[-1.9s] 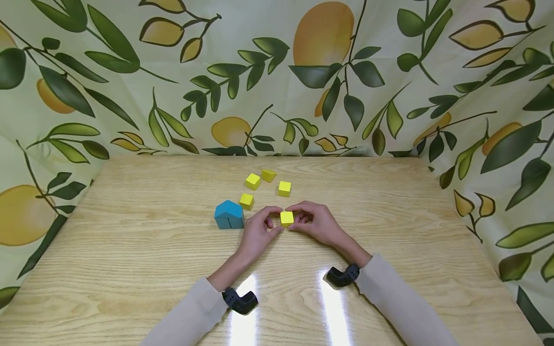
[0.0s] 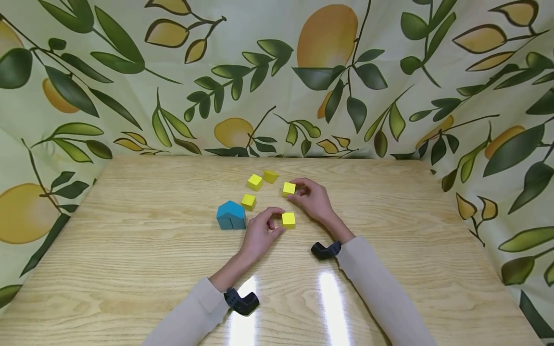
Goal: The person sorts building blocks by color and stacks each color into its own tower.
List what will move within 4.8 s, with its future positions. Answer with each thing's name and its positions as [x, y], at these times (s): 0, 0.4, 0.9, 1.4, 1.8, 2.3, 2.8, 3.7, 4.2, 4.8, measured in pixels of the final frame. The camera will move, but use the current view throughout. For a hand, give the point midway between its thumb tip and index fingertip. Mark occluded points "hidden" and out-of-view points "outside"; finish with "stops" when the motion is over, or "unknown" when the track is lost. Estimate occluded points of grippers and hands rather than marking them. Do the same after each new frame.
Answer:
yellow cube: [289, 189] [292, 196] [301, 208] [301, 219] stops
right hand: [293, 190] [296, 196] [306, 209] [306, 220] [304, 220] [304, 221] [304, 222] [305, 206] [286, 190] [258, 197]

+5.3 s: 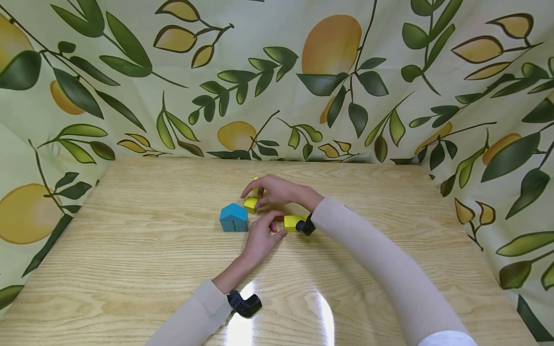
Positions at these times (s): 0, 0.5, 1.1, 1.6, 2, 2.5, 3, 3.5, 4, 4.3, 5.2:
yellow cube: [251, 204] [256, 202] [264, 197] [276, 194] [286, 203] [295, 213] [293, 217] stops
right hand: [250, 205] [256, 205] [264, 198] [276, 195] [286, 202] [297, 213] [294, 219] stops

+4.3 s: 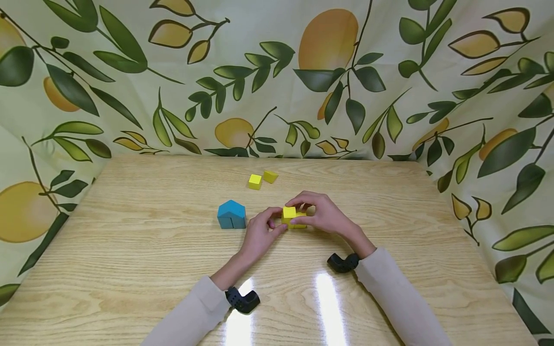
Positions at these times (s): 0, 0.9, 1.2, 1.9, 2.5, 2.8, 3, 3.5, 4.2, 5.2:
yellow cube: [255, 181] [255, 181] [255, 181] [255, 181] [255, 181] [255, 181] [255, 181] [254, 183] [267, 189] [287, 192]
right hand: [291, 217] [291, 216] [293, 214] [295, 206] [288, 187] [274, 181] [266, 181] [257, 184] [269, 188] [288, 193]

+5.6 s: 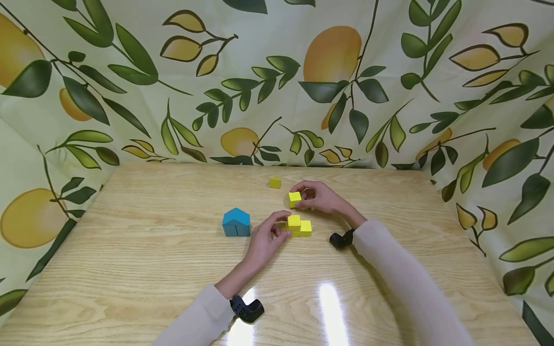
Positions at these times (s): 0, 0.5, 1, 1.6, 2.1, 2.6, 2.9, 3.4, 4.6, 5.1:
yellow cube: [295, 199] [307, 202] [308, 221] stops
right hand: [296, 200] [309, 203] [311, 223] [309, 224] [309, 226] [308, 226] [308, 225] [315, 211] [283, 185] [279, 184]

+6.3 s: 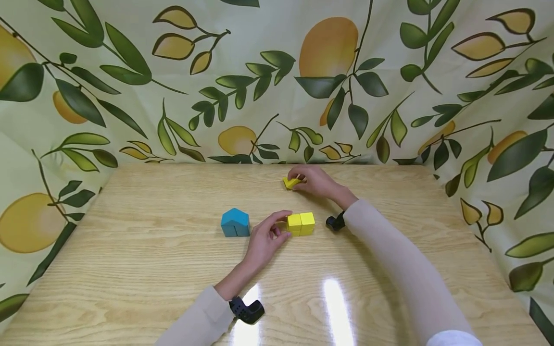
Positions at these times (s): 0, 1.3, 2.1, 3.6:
yellow triangular block: [292, 182] [295, 183] [303, 192] hidden
right hand: [293, 185] [299, 184] [311, 191] unknown

